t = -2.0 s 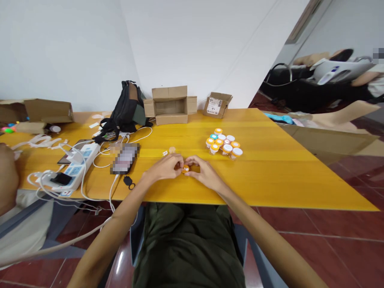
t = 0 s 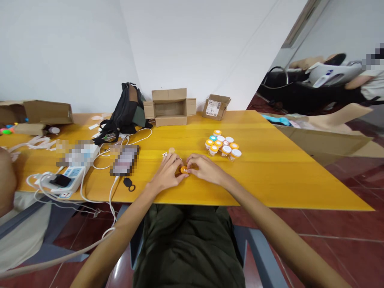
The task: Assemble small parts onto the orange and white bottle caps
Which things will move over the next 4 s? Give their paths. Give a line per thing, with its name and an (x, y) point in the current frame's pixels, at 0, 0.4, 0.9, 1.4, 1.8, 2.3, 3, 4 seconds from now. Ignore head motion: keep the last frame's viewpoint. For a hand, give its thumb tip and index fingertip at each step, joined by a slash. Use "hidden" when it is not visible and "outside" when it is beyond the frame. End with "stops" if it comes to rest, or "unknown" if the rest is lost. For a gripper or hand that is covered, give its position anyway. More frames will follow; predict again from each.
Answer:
right hand: (187, 170)/(186, 173) (186, 170)/(184, 172) (187, 170)/(186, 173) (190, 167)/(187, 169) (188, 162)/(186, 165) (186, 166)/(183, 170) stops

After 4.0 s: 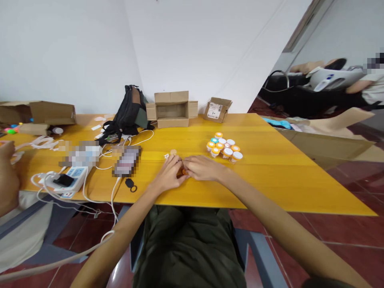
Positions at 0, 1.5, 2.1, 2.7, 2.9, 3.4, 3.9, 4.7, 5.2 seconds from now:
orange round cap: (185, 171) (187, 170) (188, 169) (196, 168) (194, 167) hidden hidden (194, 168) (194, 168)
small white disc: hidden hidden hidden (186, 172) (186, 171) (185, 168) (185, 167) (193, 166) (191, 172)
left hand: (187, 176)/(183, 173) (187, 175)/(185, 172) (189, 173)/(188, 169) (187, 173)/(188, 174) (187, 172)/(188, 174) (185, 167)/(187, 169) (185, 168)/(186, 170) (179, 160)/(178, 165) (180, 165)/(182, 168)
right hand: (187, 171)/(185, 173) (191, 167)/(187, 171) (188, 170)/(186, 168) (197, 166)/(194, 168) (196, 165)/(192, 167) (186, 166)/(183, 168) (185, 167)/(185, 166) (193, 166)/(193, 165) (189, 173)/(189, 174)

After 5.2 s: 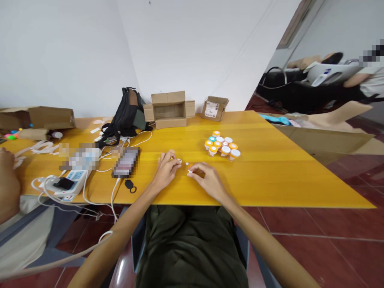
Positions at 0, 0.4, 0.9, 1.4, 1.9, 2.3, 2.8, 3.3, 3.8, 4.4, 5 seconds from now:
small black and white part: (179, 161) (179, 161) (179, 161) (179, 161) (175, 155) (171, 146) (169, 150) (162, 144) hidden hidden hidden
white round cap: hidden hidden hidden (169, 164) (167, 157) (165, 152) (164, 146) hidden hidden hidden hidden
small clear bottle: (172, 152) (172, 152) (172, 152) (172, 152) (170, 144) (170, 139) (166, 140) (163, 138) hidden hidden hidden
left hand: (178, 164)/(181, 167) (177, 163)/(180, 166) (176, 163)/(179, 164) (181, 181)/(167, 155) (179, 155)/(177, 143) (174, 142)/(171, 132) (160, 125)/(167, 130) (158, 130)/(162, 131) (171, 140)/(165, 130) (177, 144)/(174, 133) (173, 138)/(173, 136)
right hand: (187, 173)/(188, 174) (184, 174)/(183, 175) (188, 172)/(186, 163) (188, 182)/(191, 159) (168, 160)/(174, 145) (163, 148)/(170, 136) (158, 154)/(166, 135) (156, 148)/(161, 133) (169, 140)/(175, 125) (190, 151)/(183, 145) (207, 154)/(205, 151)

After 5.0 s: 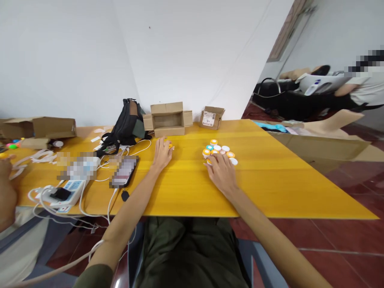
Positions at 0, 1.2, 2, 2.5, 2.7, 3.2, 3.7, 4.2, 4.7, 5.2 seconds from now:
orange and white bottle cap: (209, 161) (192, 164) (192, 164) (192, 164) (192, 165) (191, 165) (190, 167) (190, 167) (188, 164) (188, 164)
left hand: (172, 147)/(172, 144) (194, 167)/(193, 165) (195, 166)/(192, 164) (196, 167)/(193, 165) (195, 166)/(193, 167) (197, 169)/(194, 167) (196, 172)/(193, 167) (196, 171)/(193, 166) stops
right hand: (206, 162)/(204, 160) (191, 169)/(192, 167) (190, 171)/(192, 165) (192, 170)/(194, 164) (192, 170)/(193, 164) (193, 169)/(193, 163) (195, 163)/(194, 163) (194, 163)/(193, 165) (193, 166)/(191, 160) (192, 165)/(192, 160)

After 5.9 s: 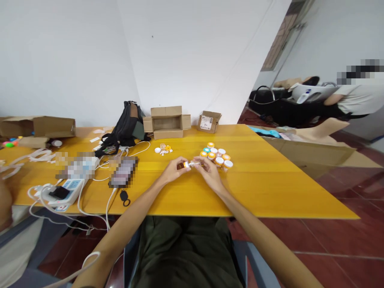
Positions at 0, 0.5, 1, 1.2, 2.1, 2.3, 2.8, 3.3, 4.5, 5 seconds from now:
orange and white bottle cap: (186, 165) (172, 153) (175, 155) (176, 156) (188, 170) (188, 173) stops
small clear bottle: (194, 165) (185, 169) (181, 164) stops
left hand: (192, 169)/(189, 165) (178, 155)/(171, 152) (181, 158)/(173, 154) (181, 158)/(175, 155) (189, 176)/(188, 170) (188, 172)/(189, 171) stops
right hand: (193, 164)/(192, 160) (184, 170)/(181, 165) (181, 167)/(178, 158) (190, 163)/(188, 158) (185, 175)/(186, 170) (185, 177)/(184, 172) (185, 177)/(183, 172) (185, 176)/(184, 171) (183, 178)/(186, 174) (182, 178)/(186, 174)

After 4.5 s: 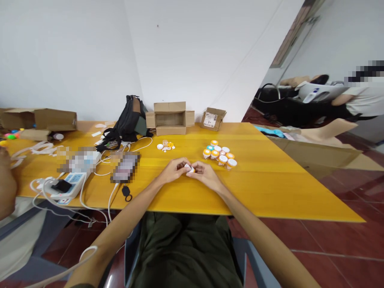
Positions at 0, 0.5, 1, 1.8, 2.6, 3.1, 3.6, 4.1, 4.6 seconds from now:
small white cap insert: (187, 166) (186, 166) (181, 158) (179, 158) (180, 161) (180, 163) stops
cluster of small capped bottles: (220, 154) (220, 154) (220, 154) (220, 154) (220, 154) (223, 155) (239, 157) (242, 162) (242, 162)
left hand: (192, 169)/(190, 169) (193, 168)/(189, 169) (189, 162)/(185, 163) (186, 158)/(183, 159) (187, 163)/(181, 165) stops
right hand: (185, 175)/(188, 171) (185, 175)/(189, 172) (185, 175)/(189, 172) (187, 174)/(188, 170) (195, 156)/(197, 150) (203, 153)/(206, 151) (218, 155)/(222, 153) (217, 152)/(225, 151) (214, 147)/(225, 151)

